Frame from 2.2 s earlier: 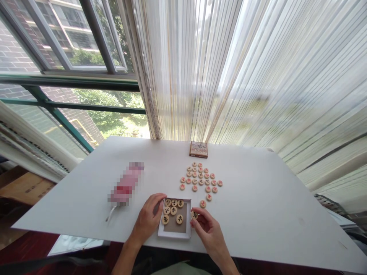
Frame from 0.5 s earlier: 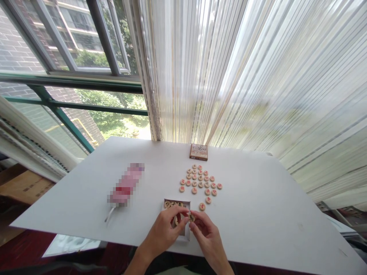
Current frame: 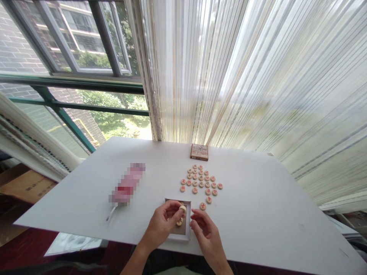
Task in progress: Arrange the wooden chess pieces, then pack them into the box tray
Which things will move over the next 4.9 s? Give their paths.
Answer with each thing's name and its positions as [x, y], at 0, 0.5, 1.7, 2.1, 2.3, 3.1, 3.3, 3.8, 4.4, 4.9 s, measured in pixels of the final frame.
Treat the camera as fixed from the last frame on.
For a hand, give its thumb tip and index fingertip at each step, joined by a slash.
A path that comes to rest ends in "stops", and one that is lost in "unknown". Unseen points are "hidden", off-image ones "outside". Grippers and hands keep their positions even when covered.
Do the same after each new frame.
round wooden chess piece with black character: [182, 209] [176, 201] [190, 222] [195, 219] [195, 217] [194, 219] [194, 219] [193, 219] [187, 206] [187, 206]
left hand: [183, 210]/[184, 207] [176, 205]/[176, 197] [191, 228]/[194, 219] [176, 209]/[178, 206] [165, 203]/[167, 197] stops
right hand: [193, 221]/[191, 211] [196, 220]/[192, 217] [195, 223]/[192, 219] [197, 221]/[195, 216] [195, 221]/[195, 215] [195, 220]/[194, 219] [196, 220]/[195, 217] [194, 221]/[193, 218] [190, 208]/[187, 205] [186, 207]/[184, 206]

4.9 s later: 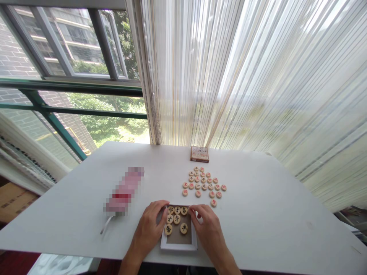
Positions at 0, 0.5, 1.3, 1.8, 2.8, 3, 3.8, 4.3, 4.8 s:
right hand: [191, 211]/[188, 211] [192, 211]/[190, 214] [190, 229]/[187, 218] [192, 231]/[188, 216] [201, 229]/[195, 216] [213, 215]/[206, 206] [208, 190]/[203, 188] [206, 191]/[203, 190] [206, 191]/[204, 192]

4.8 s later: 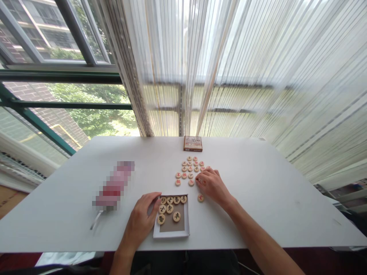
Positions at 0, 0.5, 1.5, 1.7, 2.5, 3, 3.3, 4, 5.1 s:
round wooden chess piece with black character: [198, 178] [197, 176] [184, 171] stops
left hand: [160, 201]/[162, 194] [160, 193]/[163, 186] [183, 172]/[184, 170] [182, 175]/[184, 171] [179, 173]/[182, 170] [180, 173]/[183, 170] [181, 174]/[182, 171] stops
right hand: [198, 180]/[196, 181] [198, 180]/[194, 175] [185, 176]/[181, 170] [186, 178]/[182, 171] [182, 174]/[179, 170] [184, 175]/[181, 170] [184, 176]/[181, 170] stops

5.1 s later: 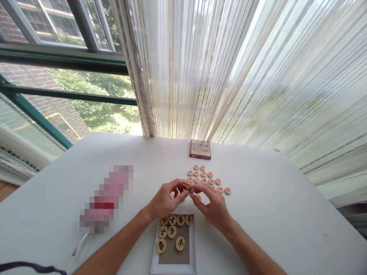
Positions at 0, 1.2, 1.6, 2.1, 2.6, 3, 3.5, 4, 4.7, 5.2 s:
round wooden chess piece with black character: [190, 189] [191, 190] [193, 188] [197, 182] [198, 181] [191, 186] [191, 188] [185, 205] [180, 229] [181, 230]
left hand: [189, 193]/[192, 186] [191, 196]/[193, 186] [189, 193]/[192, 184] [196, 180]/[198, 176] [196, 182]/[198, 178] [190, 192]/[191, 183] [188, 193]/[189, 184] [179, 214]/[180, 206] [178, 217]/[178, 210] [177, 217]/[179, 211]
right hand: [194, 195]/[191, 188] [196, 191]/[193, 188] [196, 192]/[192, 187] [200, 187]/[195, 183] [200, 187]/[197, 178] [194, 193]/[190, 183] [194, 194]/[189, 186] [189, 210]/[185, 211] [181, 233]/[180, 233] [182, 230]/[181, 232]

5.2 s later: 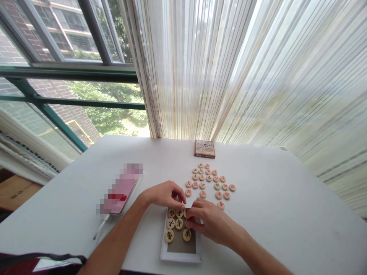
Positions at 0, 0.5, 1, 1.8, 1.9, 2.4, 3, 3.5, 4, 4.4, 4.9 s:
left hand: [184, 210]/[185, 205] [184, 209]/[185, 205] [184, 209]/[185, 206] [182, 217]/[185, 207] [181, 219]/[185, 206] [174, 238]/[184, 207] [187, 206]/[184, 198] [182, 179]/[184, 180] stops
right hand: [189, 222]/[188, 224] [191, 225]/[189, 230] [190, 226]/[189, 231] [191, 222]/[189, 220] [193, 218]/[192, 219] [195, 222]/[202, 220] [197, 204]/[204, 211] [221, 179]/[210, 175] [229, 174]/[219, 171] [220, 184]/[221, 185] [217, 186]/[217, 189]

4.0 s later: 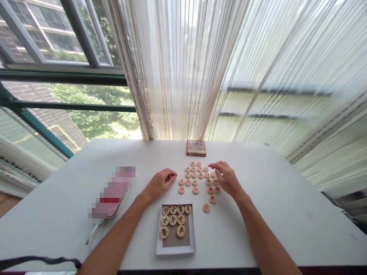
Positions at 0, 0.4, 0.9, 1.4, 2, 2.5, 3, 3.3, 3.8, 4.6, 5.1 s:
round wooden chess piece with black character: [209, 182] [209, 182] [208, 182] [202, 185] [195, 182] [189, 184] stops
left hand: [176, 176]/[177, 177] [176, 176]/[177, 177] [177, 176]/[177, 178] [177, 176]/[177, 179] [185, 182]/[185, 184] [189, 186]/[189, 184] [188, 186]/[188, 181] stops
right hand: [217, 169]/[209, 167] [210, 179]/[211, 180] [207, 181]/[208, 184] [202, 185]/[203, 187] [198, 187]/[195, 183] [190, 192]/[186, 185] [191, 188]/[189, 183] stops

